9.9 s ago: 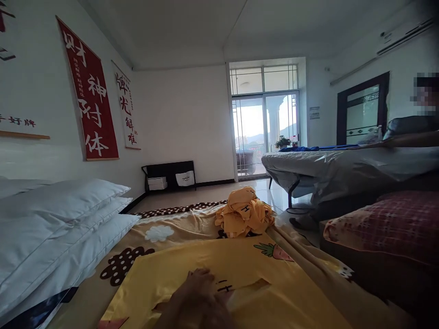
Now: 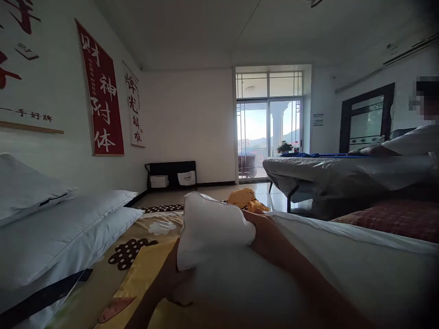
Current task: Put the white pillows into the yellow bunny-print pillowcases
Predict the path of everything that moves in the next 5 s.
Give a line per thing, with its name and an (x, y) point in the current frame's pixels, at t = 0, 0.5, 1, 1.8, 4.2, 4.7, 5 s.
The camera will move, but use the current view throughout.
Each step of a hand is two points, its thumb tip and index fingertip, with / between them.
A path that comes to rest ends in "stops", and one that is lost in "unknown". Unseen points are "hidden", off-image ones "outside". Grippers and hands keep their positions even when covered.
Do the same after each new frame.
white pillow: (281, 270) (277, 250) (275, 247) (264, 228) (266, 263) (265, 267) (262, 268)
yellow bunny-print pillowcase: (151, 279) (151, 279) (151, 279) (151, 279) (167, 288) (164, 305) (155, 311)
left hand: (191, 266)/(188, 243) (209, 262)/(204, 255) (198, 252)/(198, 248) (197, 284)/(202, 285) (174, 250)/(179, 243) (161, 285)/(169, 273) (168, 308)/(172, 311)
right hand: (243, 231)/(229, 219) (224, 216)/(213, 214) (222, 265)/(221, 245) (230, 221)/(228, 222) (192, 264)/(193, 257) (190, 261)/(189, 252) (197, 282)/(192, 269)

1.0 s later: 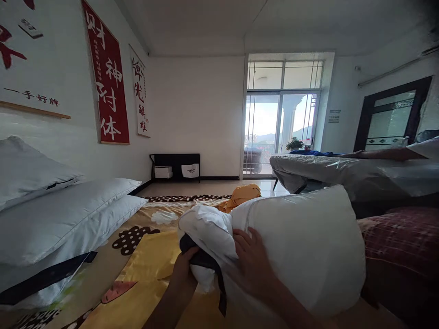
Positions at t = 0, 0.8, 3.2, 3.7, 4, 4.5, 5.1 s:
white pillow: (285, 249) (273, 228) (270, 262) (269, 266) (267, 268) (274, 264) (270, 259)
yellow bunny-print pillowcase: (182, 292) (182, 292) (168, 303) (163, 317) (154, 325) (159, 314) (158, 283)
left hand: (200, 247)/(201, 243) (198, 278)/(203, 280) (175, 241)/(181, 235) (162, 274)/(170, 263) (168, 297)/(172, 300) (179, 287)/(172, 297) (182, 284)/(182, 292)
right hand: (226, 262)/(225, 242) (236, 217)/(233, 218) (193, 256)/(195, 249) (192, 254)/(191, 244) (198, 276)/(193, 261) (190, 282)/(193, 284) (195, 294)/(187, 289)

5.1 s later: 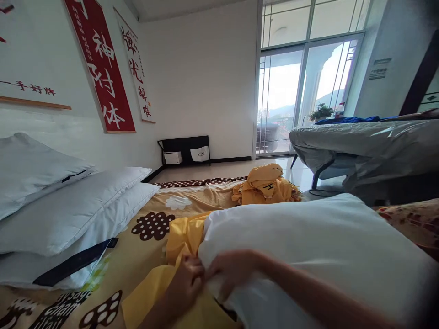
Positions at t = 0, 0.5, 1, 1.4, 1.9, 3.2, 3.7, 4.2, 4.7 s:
white pillow: (309, 256) (301, 247) (299, 243) (301, 251) hidden (306, 261) (301, 261) (296, 263) (281, 258)
yellow bunny-print pillowcase: (175, 279) (175, 260) (176, 254) (182, 255) (177, 265) hidden (179, 280) (173, 279) (172, 266)
left hand: (201, 278)/(202, 287) (201, 255)/(206, 248) (207, 210)/(208, 209) (208, 228)/(208, 227) (214, 285)/(216, 280) unknown
right hand: (217, 291)/(208, 284) (226, 235)/(225, 225) (211, 235)/(205, 234) (220, 225)/(218, 222) unknown

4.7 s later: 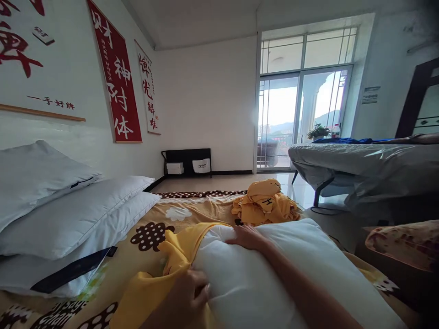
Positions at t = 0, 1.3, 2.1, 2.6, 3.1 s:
white pillow: (278, 272) (274, 266) (276, 268) (276, 269) (289, 247)
yellow bunny-print pillowcase: (171, 274) (173, 257) (186, 257) (182, 264) (181, 236)
left hand: (208, 288)/(204, 298) (216, 233)/(219, 231) (236, 229)/(240, 228) (161, 265)/(165, 269) (169, 217)/(174, 219)
right hand: (225, 242)/(233, 232) (239, 246)/(235, 227) unknown

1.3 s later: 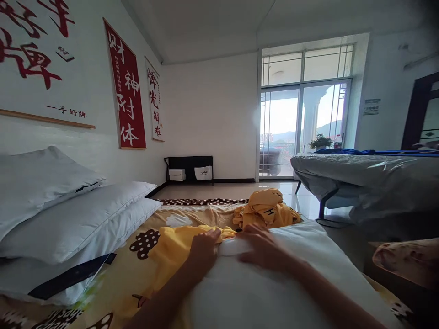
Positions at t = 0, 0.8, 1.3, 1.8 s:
white pillow: (274, 279) (276, 281) (277, 282) (288, 259)
yellow bunny-print pillowcase: (171, 265) (185, 265) (181, 273) (180, 243)
left hand: (216, 241)/(219, 240) (236, 238)/(240, 238) (159, 272)/(163, 278) (170, 224)/(174, 226)

